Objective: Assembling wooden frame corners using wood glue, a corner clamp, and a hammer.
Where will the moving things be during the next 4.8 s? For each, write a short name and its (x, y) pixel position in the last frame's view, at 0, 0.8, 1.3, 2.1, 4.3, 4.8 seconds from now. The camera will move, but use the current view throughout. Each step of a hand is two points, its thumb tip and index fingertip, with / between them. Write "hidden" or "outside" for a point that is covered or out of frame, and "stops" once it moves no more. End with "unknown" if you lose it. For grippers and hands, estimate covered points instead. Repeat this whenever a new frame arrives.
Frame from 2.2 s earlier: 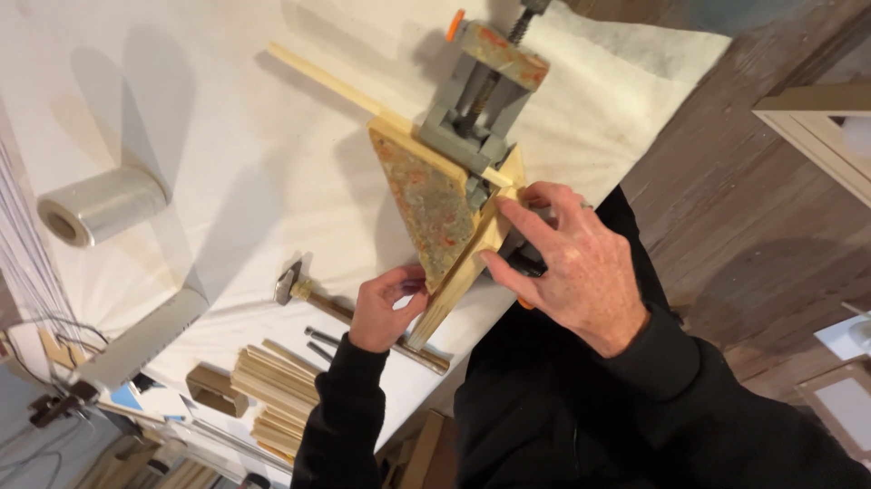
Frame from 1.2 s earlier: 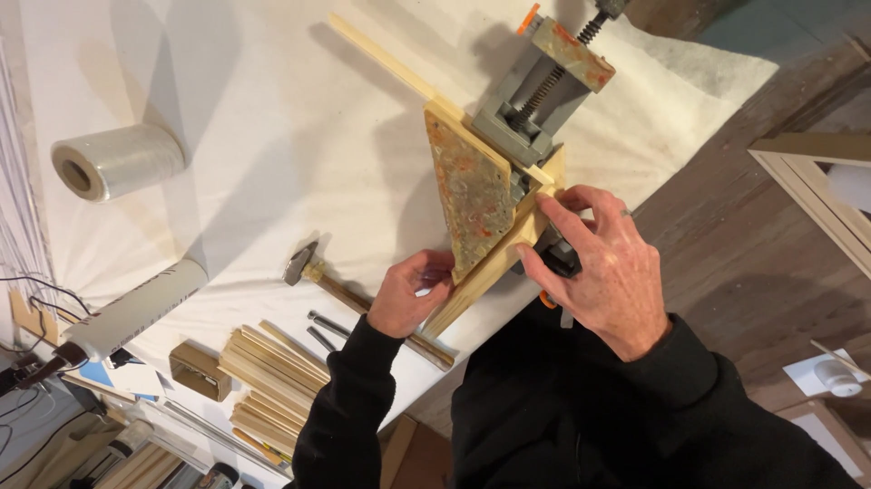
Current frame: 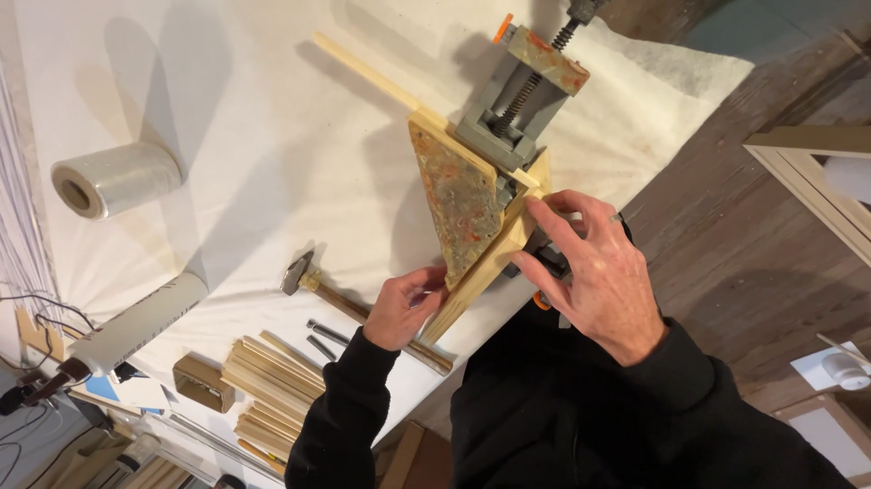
corner clamp screw with black handle: hidden (627, 316) (627, 322) (626, 335) (631, 271) (595, 362)
mitered wooden frame strip: (479, 272) (480, 273) (474, 271) (519, 225) (464, 287) (464, 287)
left hand: (440, 291)/(450, 269) (439, 293)/(447, 272) (435, 297)/(444, 275) (542, 267)/(516, 208) (635, 260)/(649, 268) (527, 358)/(520, 344)
right hand: (521, 261)/(537, 205) (629, 325)/(624, 297) (637, 311)/(609, 313) (616, 352)/(620, 316) unknown

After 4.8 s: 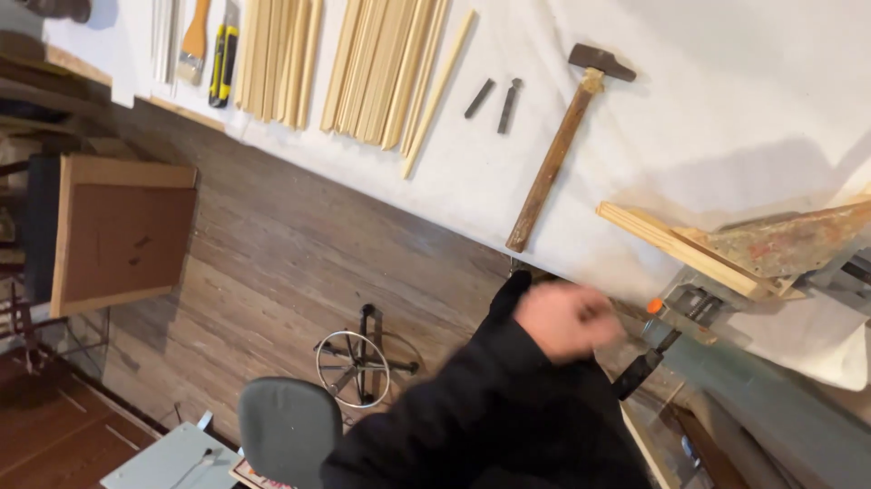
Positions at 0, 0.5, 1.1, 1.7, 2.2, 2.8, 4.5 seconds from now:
small stack of metal V-nails: (517, 83) (533, 141) (561, 246) (563, 279) (514, 330) (370, 384) hidden
left hand: (616, 324)/(599, 308) (522, 85)/(512, 83) (552, 255)/(560, 205) (546, 281)/(558, 252) (499, 335)/(507, 317) (368, 388)/(372, 378) (412, 422)/(405, 419)

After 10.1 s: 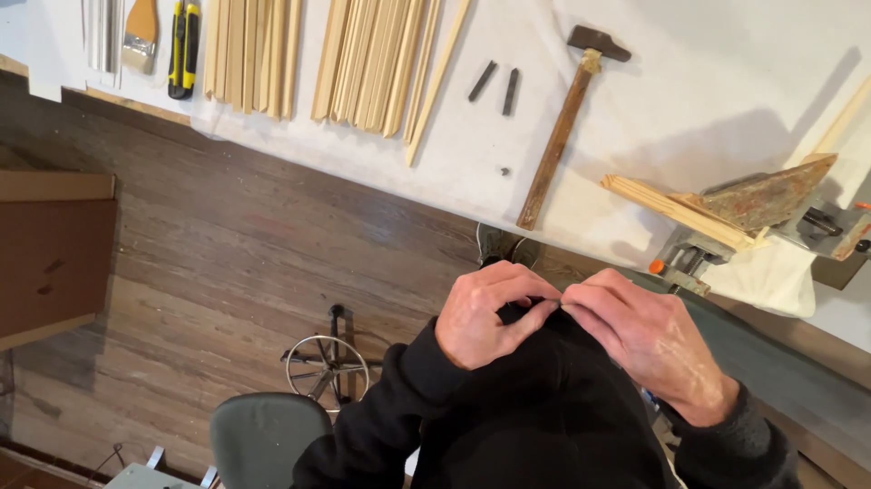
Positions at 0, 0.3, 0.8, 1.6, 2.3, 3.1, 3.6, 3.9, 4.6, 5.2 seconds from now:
wooden-handled hammer: (568, 118) (568, 118) (579, 128) outside (852, 212) (844, 208) outside outside (823, 317) (857, 324)
left hand: (550, 306)/(554, 293) (536, 311)/(537, 297) (533, 294)/(536, 290) (772, 269)/(778, 263) (757, 255)/(768, 245) (755, 252)/(765, 241) (751, 253)/(758, 247) (751, 255)/(759, 251) (745, 256)/(748, 251) (745, 257)/(750, 249)
right hand: (572, 310)/(573, 295) (562, 318)/(553, 297) (538, 168)/(593, 121) (814, 280)/(821, 286) (775, 249)/(794, 256) (769, 245)/(787, 254) (824, 293)/(847, 296) (841, 362)/(859, 353) (797, 365)/(816, 328) (825, 376)/(848, 343)

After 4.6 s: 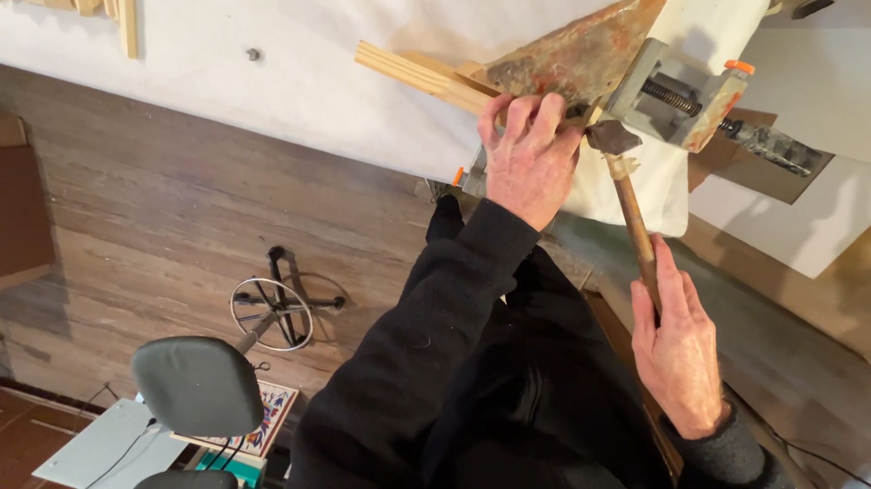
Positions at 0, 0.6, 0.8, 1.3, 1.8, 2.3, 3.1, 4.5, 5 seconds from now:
wooden-handled hammer: (633, 215) (667, 218) (748, 244) outside (660, 237) (664, 226) (747, 235) (768, 220) outside
left hand: (576, 144)/(574, 134) (575, 144)/(577, 131) (585, 152)/(593, 102) (590, 150)/(617, 45) (579, 160)/(604, 47) (582, 164)/(608, 49) (584, 159)/(611, 55) (581, 155)/(613, 39) (536, 273)/(493, 247)
right hand: (636, 286)/(661, 234) (660, 297)/(693, 252) (711, 328)/(753, 283) (801, 425)/(830, 377) (657, 329)/(667, 314) (664, 317)/(674, 302) (690, 321)/(700, 306) (744, 310)/(748, 286) outside

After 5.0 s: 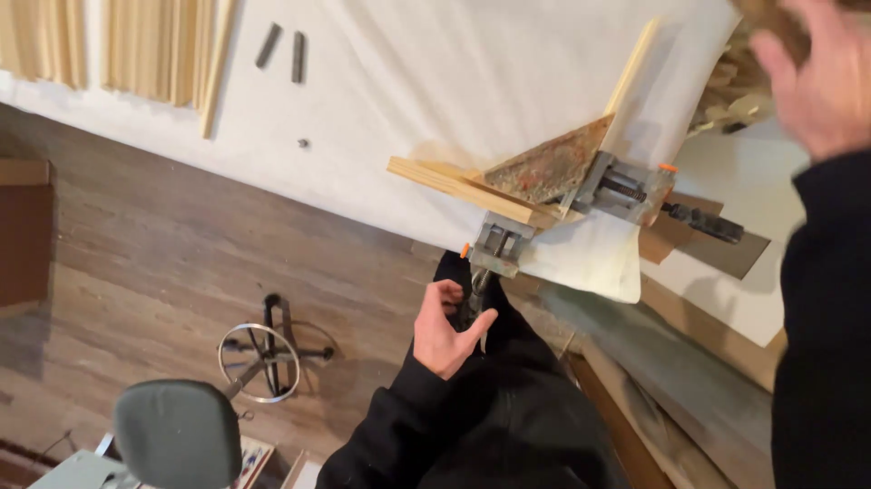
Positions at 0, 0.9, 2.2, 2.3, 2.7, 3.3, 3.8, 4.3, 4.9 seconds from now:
paint-stained triangular board: (555, 166) (555, 166) (555, 166) (555, 166) (555, 166) (555, 166) (556, 142) (529, 98) (474, 70)
corner clamp screw with black handle: (474, 302) (466, 290) (465, 317) (467, 309) stops
corner clamp screw with black handle: (709, 224) (692, 204) (723, 206) (714, 208) (720, 206) (722, 208) (721, 203) (721, 203) hidden
mitered wooden frame strip: (465, 190) (465, 190) (465, 190) (465, 190) (465, 190) (465, 190) (465, 190) (465, 190) (442, 171)
mitered wooden frame strip: (611, 113) (611, 113) (611, 113) (611, 113) (611, 113) (611, 113) (611, 113) (611, 113) (604, 93)
left hand: (493, 310)/(460, 287) (488, 284)/(478, 297) (457, 296)/(481, 325) (467, 309)/(474, 307) (460, 309)/(472, 311) (530, 205)/(487, 151) (535, 190)/(525, 122) (519, 151)/(494, 91) (510, 175)/(500, 131)
right hand: (764, 55)/(786, 28) (673, 222)/(695, 226) (700, 221)/(729, 192) (736, 201)/(712, 210) (729, 215)/(721, 204) (738, 234)/(760, 211) (761, 231)/(788, 210) (708, 180)/(729, 170) (601, 107)/(617, 98)

